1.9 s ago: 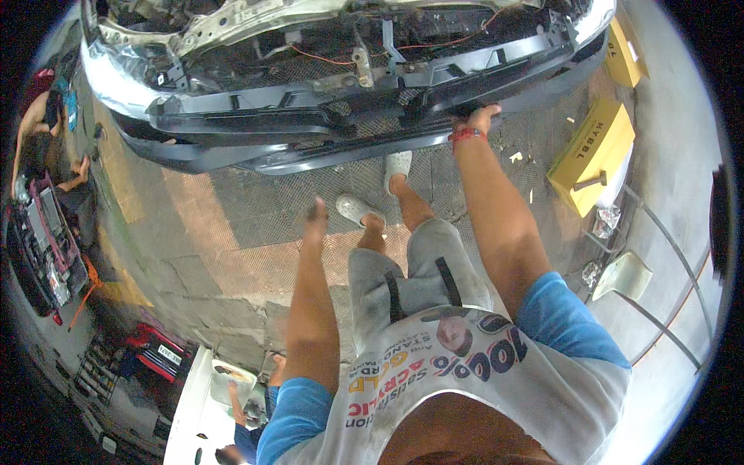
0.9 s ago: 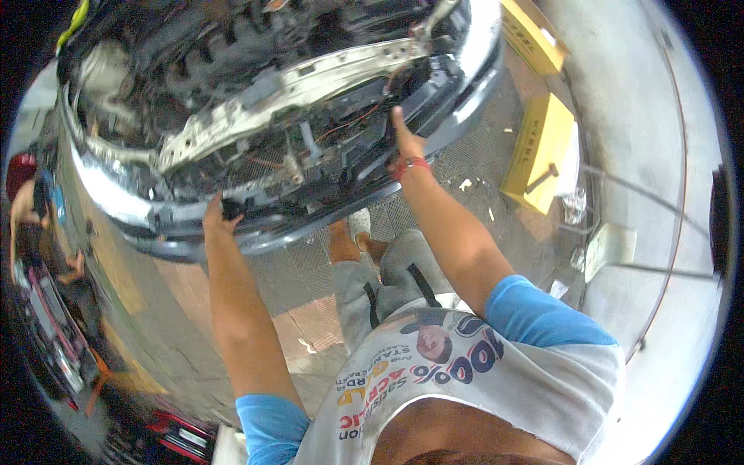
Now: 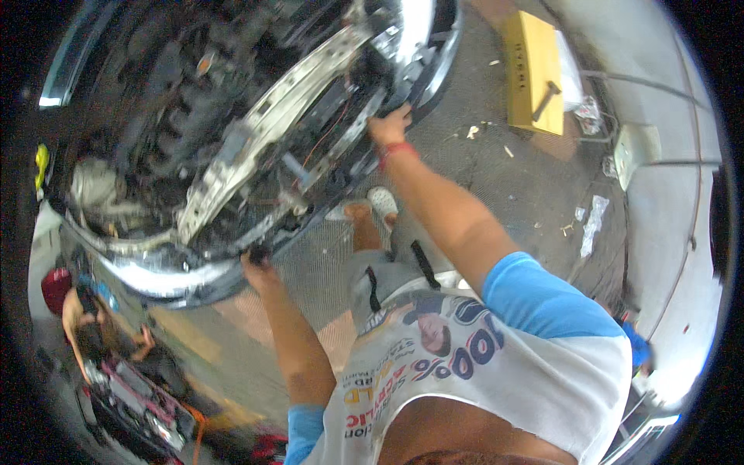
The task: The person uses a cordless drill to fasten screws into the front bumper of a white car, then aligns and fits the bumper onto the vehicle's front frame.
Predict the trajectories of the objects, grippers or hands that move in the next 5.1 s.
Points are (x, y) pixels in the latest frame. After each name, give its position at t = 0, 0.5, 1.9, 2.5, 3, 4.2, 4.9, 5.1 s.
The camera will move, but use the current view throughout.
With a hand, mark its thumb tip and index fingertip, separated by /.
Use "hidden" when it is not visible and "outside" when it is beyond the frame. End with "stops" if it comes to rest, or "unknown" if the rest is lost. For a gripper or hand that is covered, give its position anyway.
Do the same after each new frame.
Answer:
dark gray front bumper with black grille: (329, 200) (326, 203) (329, 209) (347, 220) (366, 223) (361, 220) (341, 224) (341, 219)
left hand: (247, 252)/(249, 248) (254, 241)/(251, 246) (259, 244)/(259, 244) (279, 255)/(272, 262) (304, 264)/(297, 270) (278, 260)/(277, 266) (241, 259)/(260, 250) (242, 258)/(261, 246)
right hand: (368, 117)/(411, 103) (377, 111)/(419, 99) (384, 128)/(422, 118) (410, 147)/(438, 137) (423, 153)/(446, 143) (404, 117)/(416, 112) (396, 98)/(401, 97) (401, 97)/(395, 103)

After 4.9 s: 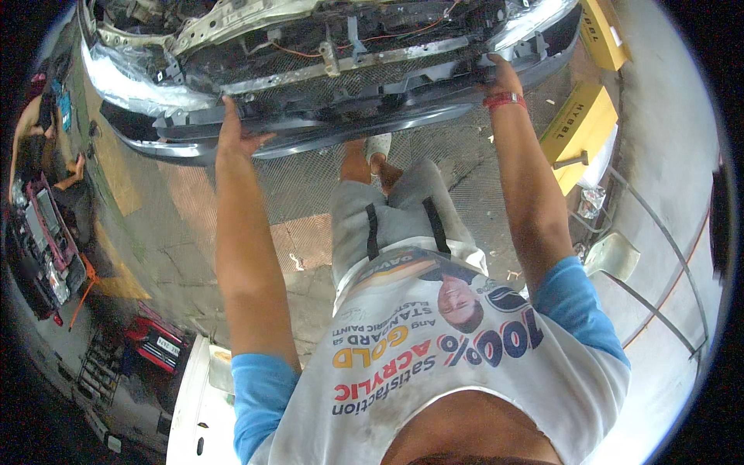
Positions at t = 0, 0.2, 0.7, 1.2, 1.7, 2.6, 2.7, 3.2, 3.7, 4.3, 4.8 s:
dark gray front bumper with black grille: (357, 119) (360, 114) (362, 102) (359, 101) (355, 93) (350, 93) (347, 93) (353, 89) (349, 90) (351, 86) (356, 88)
left hand: (225, 95)/(248, 101) (226, 95)/(250, 99) (225, 87)/(252, 96) (231, 90)/(253, 97) (236, 65)/(258, 73) (231, 80)/(242, 76) (226, 84)/(240, 79) (232, 77)/(245, 70) (227, 82)/(241, 73) (226, 81)/(239, 72) (232, 83)/(240, 75)
right hand: (489, 50)/(487, 55) (492, 53)/(480, 55) (488, 47)/(479, 50) (488, 33)/(481, 39) (493, 40)/(489, 45) (482, 42)/(475, 45) (479, 40)/(473, 44) (481, 50)/(478, 51) (477, 49)/(468, 53) (479, 45)/(471, 44) (477, 47)/(475, 45)

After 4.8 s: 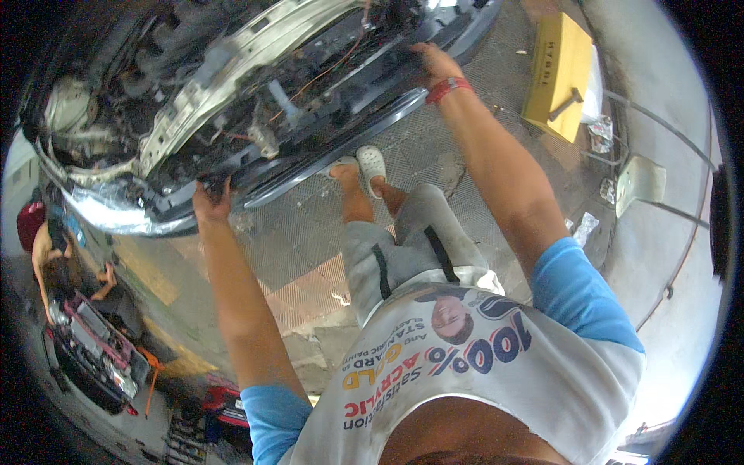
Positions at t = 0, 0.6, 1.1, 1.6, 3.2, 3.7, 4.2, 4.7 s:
dark gray front bumper with black grille: (314, 142) (302, 147) (304, 141) (320, 153) (356, 147) (356, 164) (349, 167) (349, 167)
left hand: (205, 180)/(210, 169) (193, 185)/(206, 176) (193, 184)/(206, 179) (206, 194)/(218, 188) (285, 229)/(288, 225) (380, 274)/(382, 272) (382, 223)/(385, 219) (375, 251)/(376, 246)
right hand: (410, 45)/(409, 41) (402, 49)/(417, 45) (398, 47)/(417, 45) (419, 81)/(429, 78) (412, 74)/(422, 76) (394, 89)/(403, 80) (279, 144)/(274, 114) (277, 130)/(274, 100)

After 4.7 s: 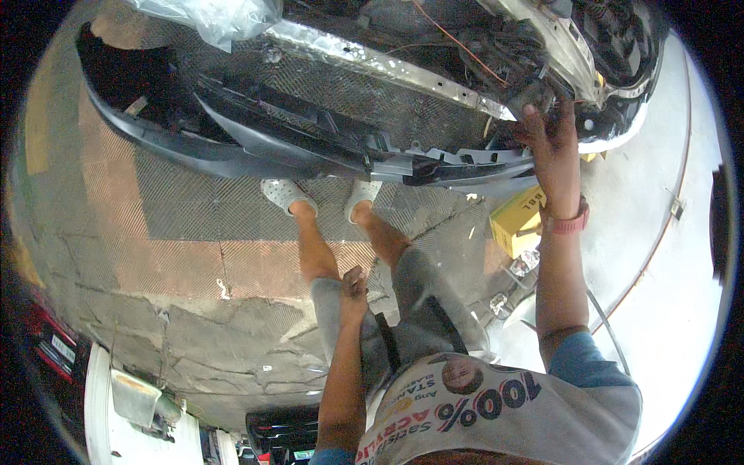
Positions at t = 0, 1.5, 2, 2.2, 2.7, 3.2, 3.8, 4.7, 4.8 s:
dark gray front bumper with black grille: (393, 166) (393, 166) (393, 166) (387, 166) (380, 163) (383, 179) (372, 166) (397, 157) (397, 157)
left hand: (362, 276)/(359, 269) (329, 284)/(330, 278) (303, 205)/(288, 203) (268, 129)/(240, 141) (224, 104)/(208, 113) (240, 103)/(244, 116) (248, 106)/(221, 113) (490, 65)/(509, 82) (497, 68)/(513, 87)
right hand: (532, 111)/(548, 88) (523, 117)/(541, 86) (499, 186)/(501, 183) (502, 167)/(494, 175) (489, 159)/(479, 168) (489, 168)/(494, 185) (514, 174)/(526, 178) (589, 133)/(566, 103) (591, 139)/(568, 107)

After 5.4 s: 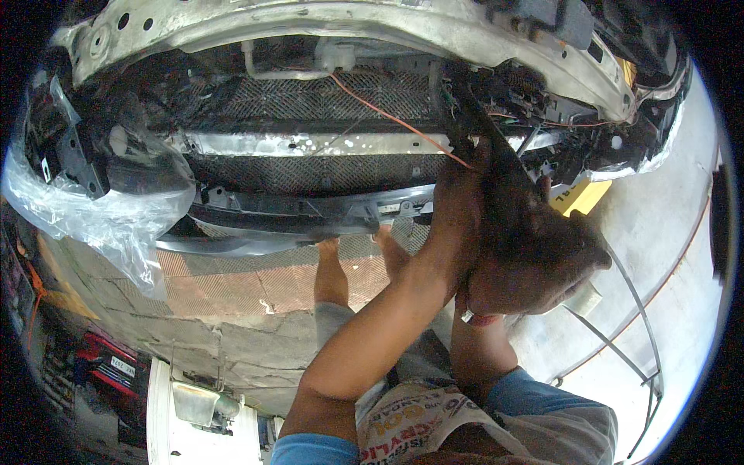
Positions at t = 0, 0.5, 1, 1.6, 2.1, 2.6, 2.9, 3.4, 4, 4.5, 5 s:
dark gray front bumper with black grille: (389, 213) (389, 213) (389, 213) (389, 213) (389, 213) (389, 213) (389, 213) (389, 213) (418, 225) (411, 227) (449, 327)
left hand: (483, 143)/(501, 166) (496, 158)/(507, 167) (444, 187)/(447, 130) (469, 203)/(451, 152) (374, 290)/(358, 270) (359, 322)/(344, 311) (368, 315)/(354, 301) (341, 316)/(335, 305) (234, 219)/(221, 215) (210, 206)/(208, 203) (222, 278)/(203, 263)
right hand: (580, 259)/(571, 201) (575, 266)/(572, 198) (545, 204)/(539, 189) (543, 206)/(541, 184) (536, 264)/(545, 231) (561, 248)/(546, 204) (574, 253)/(560, 200) (493, 262)/(491, 253) (521, 182)/(523, 184) (533, 163)/(520, 162) (598, 235)/(578, 211)

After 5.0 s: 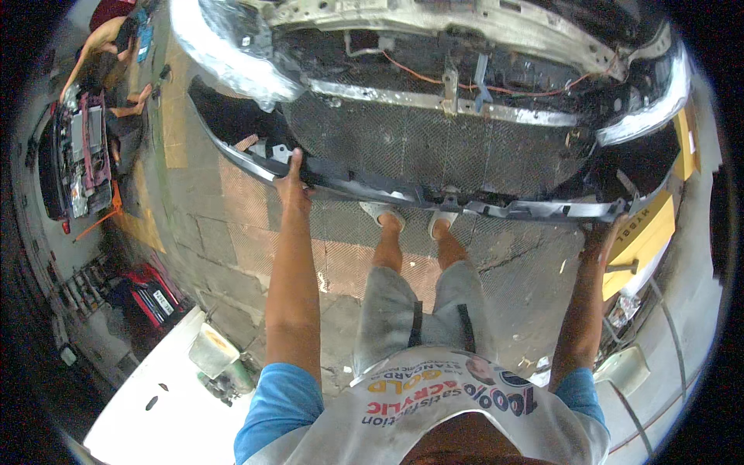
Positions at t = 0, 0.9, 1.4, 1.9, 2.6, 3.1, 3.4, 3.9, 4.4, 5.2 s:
dark gray front bumper with black grille: (436, 201) (449, 149) (442, 126) (444, 127) (475, 124) (475, 129) (471, 128) (461, 115) (452, 136) (460, 130)
left hand: (298, 152)/(288, 159) (311, 74)/(288, 107) (310, 61)/(276, 98) (292, 58)/(266, 90) (269, 67)/(263, 73) (257, 74)/(258, 87) (256, 74)/(259, 89) (262, 66)/(258, 79) (289, 138)/(298, 143) (413, 265)/(405, 259)
right hand: (627, 215)/(610, 200) (643, 158)/(627, 159) (637, 144)/(625, 146) (621, 113)/(610, 119) (625, 134)/(618, 144) (614, 126)/(612, 139) (612, 126)/(608, 135) (619, 128)/(605, 132) (626, 129)/(612, 133) (614, 99)/(599, 100)

